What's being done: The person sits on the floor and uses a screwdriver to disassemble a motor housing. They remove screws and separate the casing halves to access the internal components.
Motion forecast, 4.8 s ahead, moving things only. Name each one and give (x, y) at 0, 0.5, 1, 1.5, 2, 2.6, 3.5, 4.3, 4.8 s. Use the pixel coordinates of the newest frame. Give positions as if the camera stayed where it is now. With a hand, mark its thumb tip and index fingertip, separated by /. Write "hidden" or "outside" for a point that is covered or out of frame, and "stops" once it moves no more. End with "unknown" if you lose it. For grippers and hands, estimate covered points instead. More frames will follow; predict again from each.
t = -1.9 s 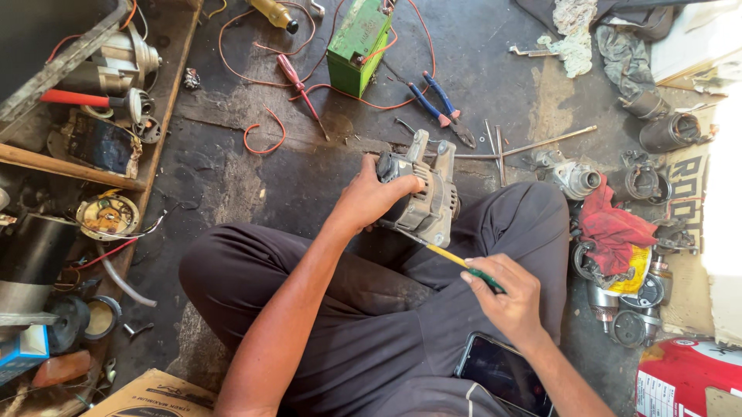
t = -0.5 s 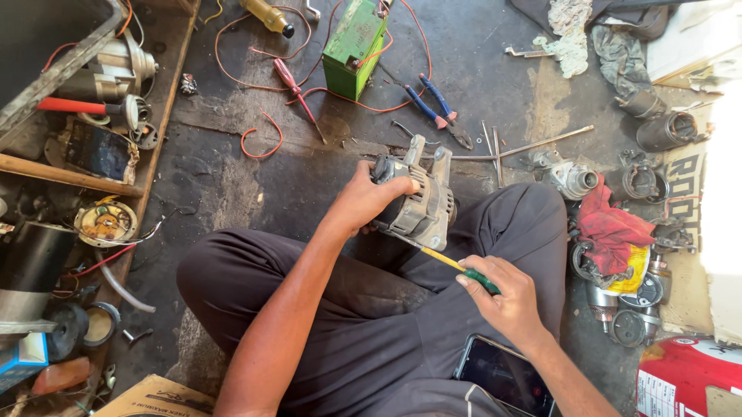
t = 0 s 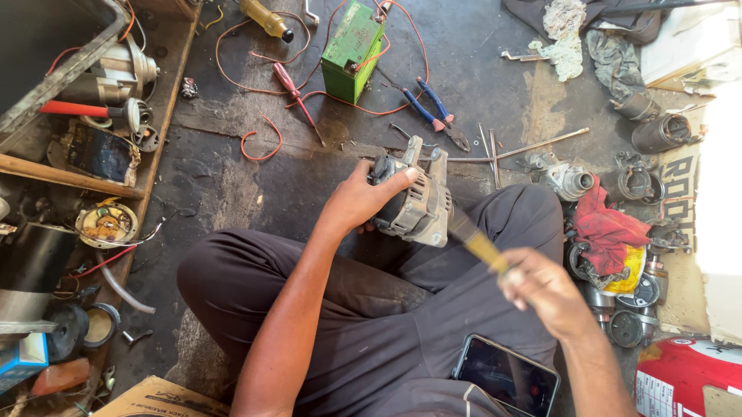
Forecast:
silver alternator housing: (420, 198) (416, 199) (429, 200) (436, 200) (429, 199) (424, 201) (422, 202) (423, 200) (429, 206)
black perforated alternator end cover: (386, 189) (385, 193) (407, 184) (432, 200) (422, 199) stops
green-handled screwdriver with yellow shaft: (487, 254) (464, 212) (469, 210) (461, 242) (495, 215) (465, 202) (471, 201) (476, 182) (485, 167)
left hand: (412, 176)/(380, 174) (387, 163)/(384, 177) (432, 218)/(393, 159) (435, 233)/(422, 139) (430, 240)/(391, 162) (425, 244)/(400, 163) (418, 242)/(412, 161) (431, 243)/(392, 165) (417, 245)/(408, 158)
right hand: (509, 273)/(495, 266) (449, 229)/(459, 210) (448, 236)/(456, 191) (438, 245)/(443, 215) (479, 219)/(476, 218) (442, 214)/(453, 181) (445, 216)/(452, 183) (449, 193)/(450, 176) (468, 166)/(458, 168)

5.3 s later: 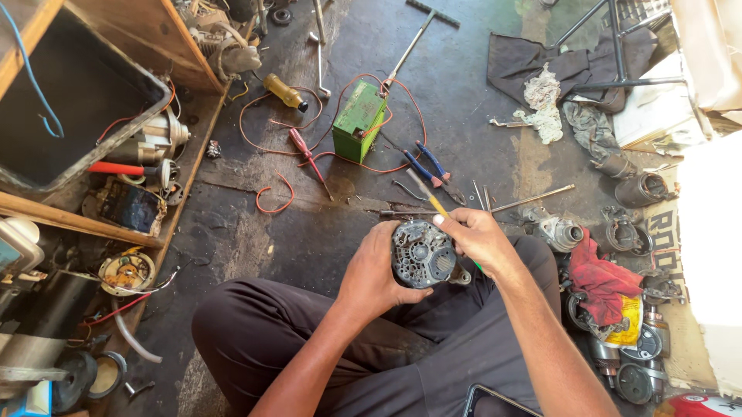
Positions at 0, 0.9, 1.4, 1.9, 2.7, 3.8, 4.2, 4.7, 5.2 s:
black perforated alternator end cover: (422, 253) (426, 256) (425, 256) (430, 257) (390, 250) (394, 256) (397, 254) (395, 248) (392, 249)
green-handled screwdriver with yellow shaft: (444, 215) (448, 214) (472, 244) (466, 264) (485, 260) (453, 268) (458, 265) stops
left hand: (426, 293)/(398, 223) (430, 291)/(404, 222) (419, 293)/(425, 207) (437, 287)/(434, 220) (417, 271)/(384, 216) (405, 269)/(409, 235) (410, 264)/(408, 236) (419, 260)/(411, 230) (409, 252)/(408, 235)
right hand: (436, 218)/(438, 229) (431, 224)/(447, 224) (461, 242)/(460, 244) (457, 261)/(451, 259) (437, 295)/(468, 274) (456, 275)/(455, 262) (447, 264)/(449, 264) (448, 262)/(452, 264) (453, 251)/(453, 268)

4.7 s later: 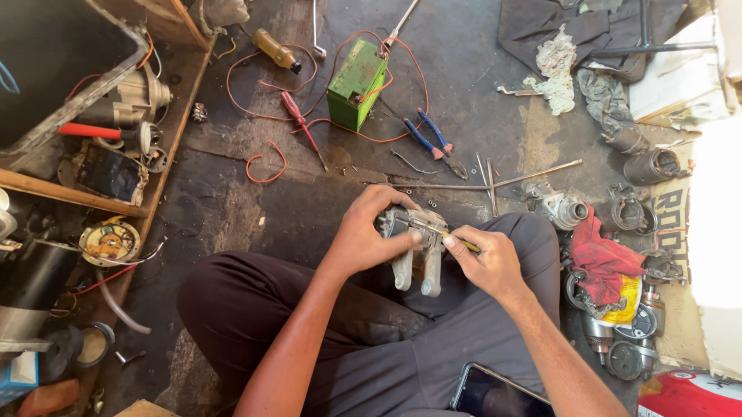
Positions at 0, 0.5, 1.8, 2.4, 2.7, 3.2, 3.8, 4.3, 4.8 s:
green-handled screwdriver with yellow shaft: (457, 240) (456, 236) (449, 227) (449, 226) (447, 225) (447, 223) (449, 225) stops
left hand: (415, 237)/(409, 205) (405, 228)/(405, 210) (404, 252)/(403, 202) (400, 249)/(397, 201) (402, 249)/(402, 201) (403, 243)/(399, 202) (408, 245)/(394, 188) (418, 239)/(393, 192) (413, 237)/(390, 191)
right hand: (446, 239)/(450, 241) (452, 228)/(451, 245) (436, 240)/(428, 207) (437, 239)/(428, 208) (436, 240)/(428, 210) (438, 239)/(429, 212) (441, 238)/(435, 211) stops

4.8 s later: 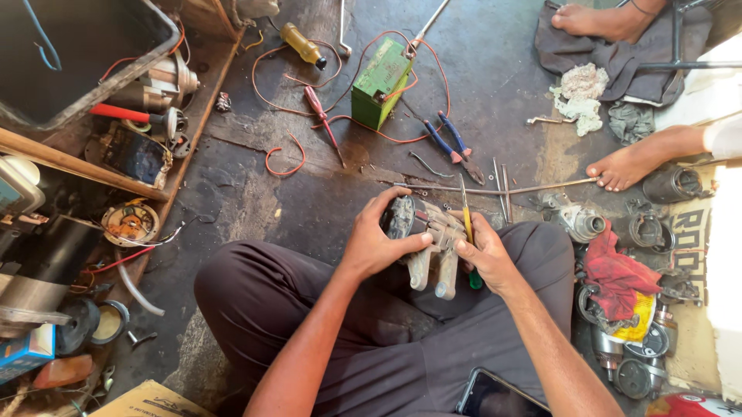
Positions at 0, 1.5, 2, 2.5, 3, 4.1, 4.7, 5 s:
black perforated alternator end cover: (402, 221) (438, 238) (433, 244) (429, 243) (423, 243) (418, 238) (418, 237) (410, 232)
green-handled screwdriver with yellow shaft: (468, 229) (488, 232) (471, 245) (496, 249) (487, 238) (470, 233) (471, 231) (463, 226)
left hand: (427, 239)/(407, 191) (422, 267)/(461, 216) (458, 282)/(424, 195) (443, 270)/(428, 206) (436, 270)/(427, 207) (432, 266)/(426, 203) (432, 265)/(426, 202) (426, 261)/(419, 199)
right hand: (457, 241)/(451, 215) (461, 258)/(473, 217) (451, 263)/(465, 228) (491, 249)/(494, 242) (475, 236)/(478, 233) (455, 226)/(467, 242) (458, 226)/(461, 232) (449, 220)/(459, 233)

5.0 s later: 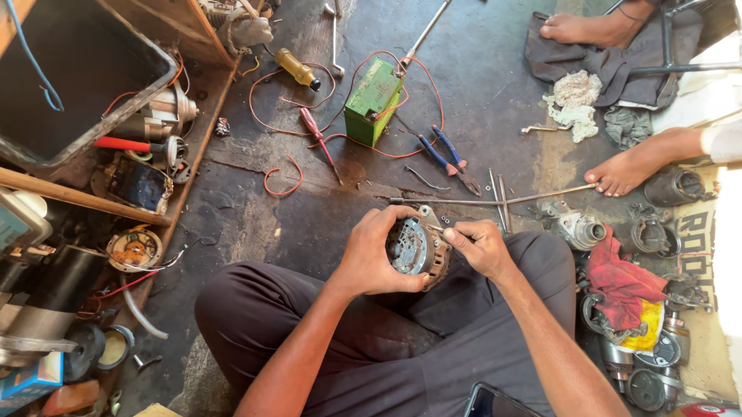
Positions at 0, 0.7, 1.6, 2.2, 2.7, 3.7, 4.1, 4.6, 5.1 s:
silver alternator housing: (427, 247) (429, 246) (438, 251) (441, 252) stops
green-handled screwdriver with yellow shaft: (461, 237) (460, 239) (477, 245) (481, 247) (487, 256) (487, 245) (484, 248) stops
left hand: (424, 276)/(415, 214) (426, 276)/(416, 215) (436, 284)/(412, 220) (433, 272)/(416, 221) (433, 265)/(430, 228) (439, 272)/(426, 228) (439, 271)/(427, 227) (434, 273)/(430, 224) (427, 290)/(420, 223)
right hand: (448, 233)/(458, 245) (446, 231)/(451, 250) (456, 229)/(451, 240) (457, 230)/(475, 247) (484, 256)/(480, 243) (464, 242)/(470, 238) (462, 242)/(472, 244) (468, 245)/(470, 238) (460, 251)/(460, 231)

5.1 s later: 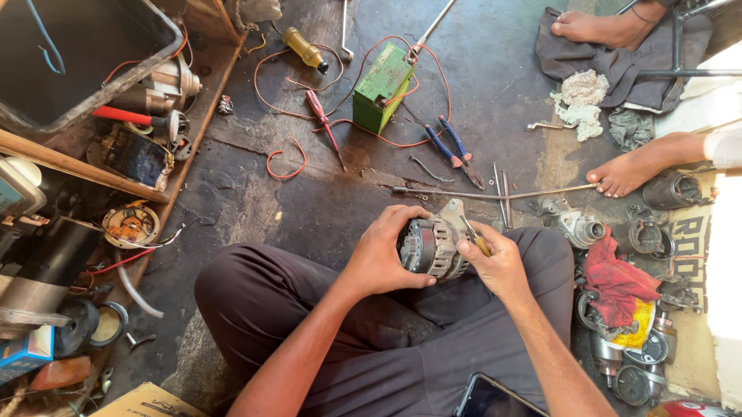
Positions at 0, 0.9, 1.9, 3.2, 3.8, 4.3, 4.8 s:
silver alternator housing: (446, 246) (439, 246) (431, 245) (434, 246) (430, 253) (428, 249) (429, 242)
black perforated alternator end cover: (416, 247) (405, 244) (338, 225) stops
green-handled screwdriver with yellow shaft: (481, 244) (478, 247) (489, 242) (480, 234) (445, 198) (457, 151) (578, 281)
left hand: (428, 281)/(424, 213) (414, 276)/(415, 208) (388, 226)/(394, 230) (400, 230)/(393, 236) (410, 282)/(402, 289) (437, 300)/(422, 310) (522, 350)/(523, 293)
right hand: (461, 244)/(461, 225) (458, 242)/(459, 245) (465, 234)/(463, 239) (463, 222)/(458, 228) (415, 205)/(427, 209) (447, 157)/(448, 147) (596, 280)/(581, 273)

